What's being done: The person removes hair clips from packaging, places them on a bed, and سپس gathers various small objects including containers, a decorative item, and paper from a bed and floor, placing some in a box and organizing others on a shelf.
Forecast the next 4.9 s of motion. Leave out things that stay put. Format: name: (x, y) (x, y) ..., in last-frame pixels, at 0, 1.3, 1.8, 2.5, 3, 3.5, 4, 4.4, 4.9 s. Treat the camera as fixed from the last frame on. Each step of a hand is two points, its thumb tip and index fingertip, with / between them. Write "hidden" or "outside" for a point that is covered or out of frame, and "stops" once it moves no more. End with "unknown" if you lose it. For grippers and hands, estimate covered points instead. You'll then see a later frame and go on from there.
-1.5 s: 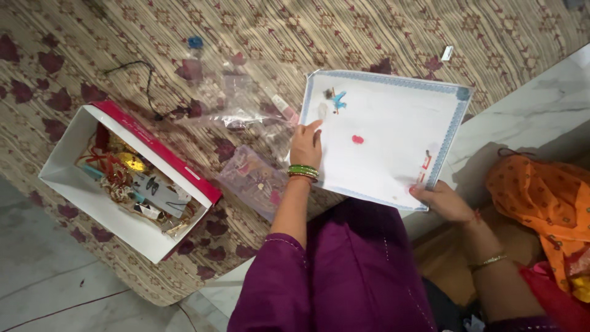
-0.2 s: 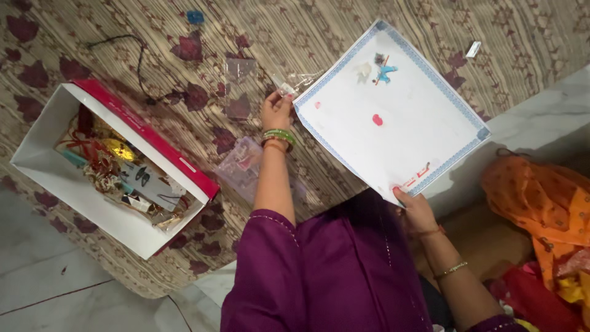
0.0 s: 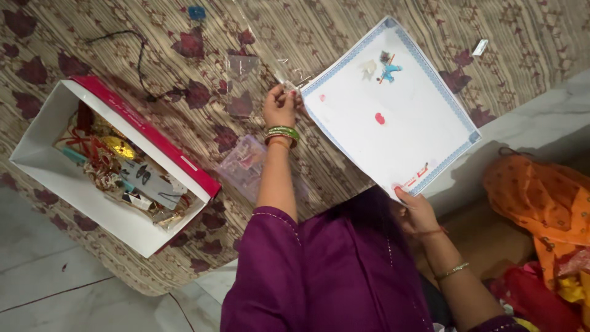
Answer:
white paper sheet with blue border: (391, 113) (400, 110) (399, 112) (394, 150) (376, 145) (382, 143) (381, 141) (374, 152) (374, 152)
large clear plastic sleeve: (290, 51) (292, 38) (303, 39) (331, 48) (350, 46) (346, 54) (360, 56) (347, 58) (333, 43)
left hand: (291, 94)/(284, 88) (299, 100)/(293, 99) (300, 107)/(299, 109) (307, 127)/(305, 122) (310, 117)/(305, 125) (311, 128)/(310, 132) (312, 127)/(310, 128) (310, 136)/(305, 137) (360, 108)/(365, 88)
right hand: (397, 188)/(395, 192) (396, 188)/(391, 189) (394, 192)/(394, 190) (372, 220)/(373, 218) (360, 214)/(356, 208) (324, 129)/(309, 109) (360, 124)/(356, 112) (425, 109)/(430, 95) (415, 99)/(418, 100)

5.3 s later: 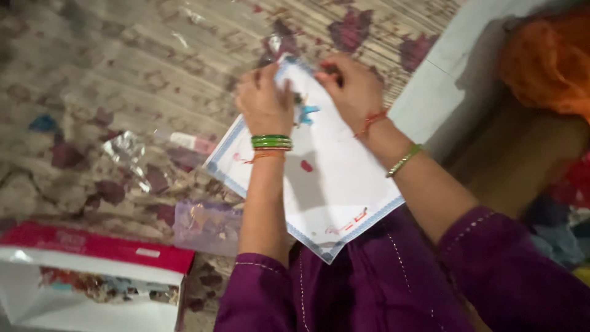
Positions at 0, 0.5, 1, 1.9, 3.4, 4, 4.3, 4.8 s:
white paper sheet with blue border: (309, 164) (335, 183) (478, 325) outside outside outside outside hidden
large clear plastic sleeve: (194, 60) (231, 12) outside hidden hidden hidden hidden hidden
left hand: (282, 86)/(273, 67) (315, 106)/(313, 96) (486, 237)/(555, 244) outside unknown
right hand: (318, 77)/(325, 63) (335, 110)/(350, 59) (532, 302)/outside outside unknown

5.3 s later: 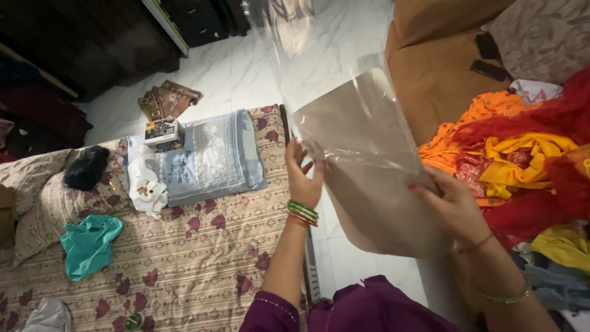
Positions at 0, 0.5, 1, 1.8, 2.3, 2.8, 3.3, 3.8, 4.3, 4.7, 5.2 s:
white paper sheet with blue border: (373, 166) (396, 164) (395, 188) (372, 165) (388, 164) (354, 157) (375, 187) (361, 187) (376, 184) (383, 142) (382, 137)
large clear plastic sleeve: (336, 83) (371, 63) (354, 101) (299, 128) (320, 120) (300, 104) (303, 110) (304, 128) (346, 128) (384, 120) (382, 123)
left hand: (324, 160)/(298, 139) (334, 145)/(333, 141) (358, 165)/(354, 159) (356, 165)/(353, 162) (328, 172)/(325, 163) (347, 181)/(322, 167) (330, 153)/(333, 140) (348, 156)/(350, 143) (351, 159)/(349, 148) (353, 172)/(353, 162) (318, 173)/(315, 169)
right hand: (413, 189)/(406, 173) (438, 173)/(431, 159) (440, 164)/(444, 145) (401, 205)/(398, 197) (410, 198)/(407, 184) (401, 197)/(390, 188) (424, 234)/(433, 206) (424, 222)/(426, 219) (410, 218)/(400, 225) (414, 198)/(404, 192) (422, 191)/(412, 184)

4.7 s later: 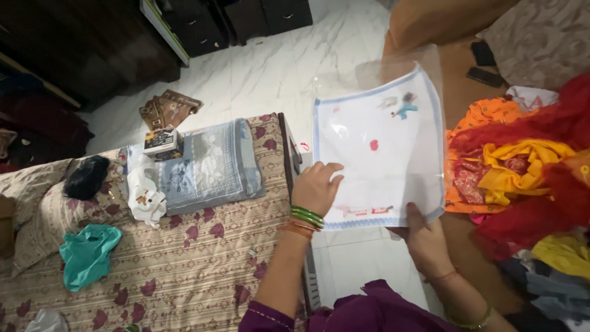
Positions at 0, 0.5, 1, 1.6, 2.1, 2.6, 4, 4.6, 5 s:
white paper sheet with blue border: (378, 150) (379, 146) (357, 156) (337, 172) (364, 167) (351, 153) (351, 71) (375, 32) (396, 25)
large clear plastic sleeve: (378, 129) (379, 132) (355, 149) (335, 166) (362, 163) (350, 151) (351, 71) (376, 31) (397, 25)
left hand: (347, 181)/(348, 171) (313, 182)/(310, 177) (318, 211)/(318, 209) (300, 213)/(284, 195) (352, 183)/(347, 174) (336, 137)/(327, 137) (321, 21)/(319, 22) outside outside
right hand: (409, 206)/(399, 200) (416, 200)/(407, 192) (387, 197)/(379, 190) (363, 201)/(359, 200) (412, 167)/(406, 170) (403, 110)/(405, 110) (380, 5)/(380, 6) outside outside

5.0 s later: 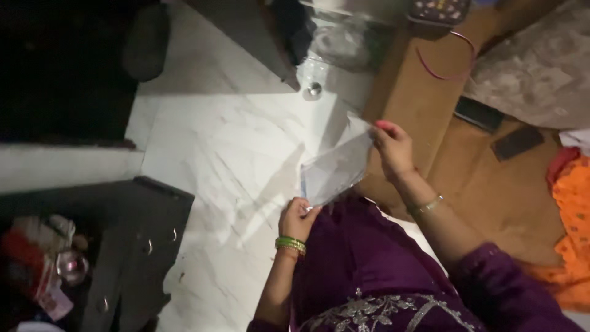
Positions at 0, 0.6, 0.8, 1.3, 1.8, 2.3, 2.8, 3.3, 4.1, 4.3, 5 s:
white paper sheet with blue border: (336, 166) (318, 115) (323, 99) (351, 69) (351, 69) hidden hidden hidden hidden hidden hidden
large clear plastic sleeve: (336, 164) (318, 115) (323, 99) (351, 69) (351, 69) hidden hidden hidden hidden hidden hidden
left hand: (320, 209)/(308, 206) (325, 101)/(319, 101) (334, 78)/(327, 78) (364, 106)/(370, 82) (390, 218)/(415, 201) outside outside outside outside outside outside
right hand: (376, 131)/(377, 124) (353, 69)/(358, 60) (357, 83)/(362, 76) (368, 113)/(375, 108) (391, 234)/(413, 237) outside outside outside outside outside outside

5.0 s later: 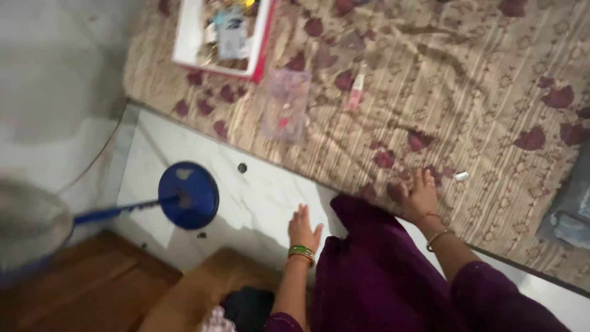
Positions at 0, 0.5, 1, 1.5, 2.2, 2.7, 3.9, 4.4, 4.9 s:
small jar with green lid: hidden outside outside (423, 43) (299, 34) (299, 42) (301, 51) (297, 47) (299, 58)
small clear plastic packet: (346, 48) (346, 48) (346, 48) (346, 48) (338, 51) (319, 33) outside stops
left hand: (322, 224)/(306, 204) (394, 100)/(390, 80) (413, 67)/(397, 43) (405, 64)/(404, 46) (297, 42)/(299, 44) (299, 47)/(301, 48) (296, 62)/(298, 61) (292, 56)/(296, 56) (292, 66)/(299, 68)
right hand: (399, 183)/(416, 163) (400, 104)/(422, 87) (439, 11)/outside (417, 60)/(435, 53) (348, 56)/(362, 41) (327, 47)/(334, 42) (262, 20)/(267, 8) outside unknown

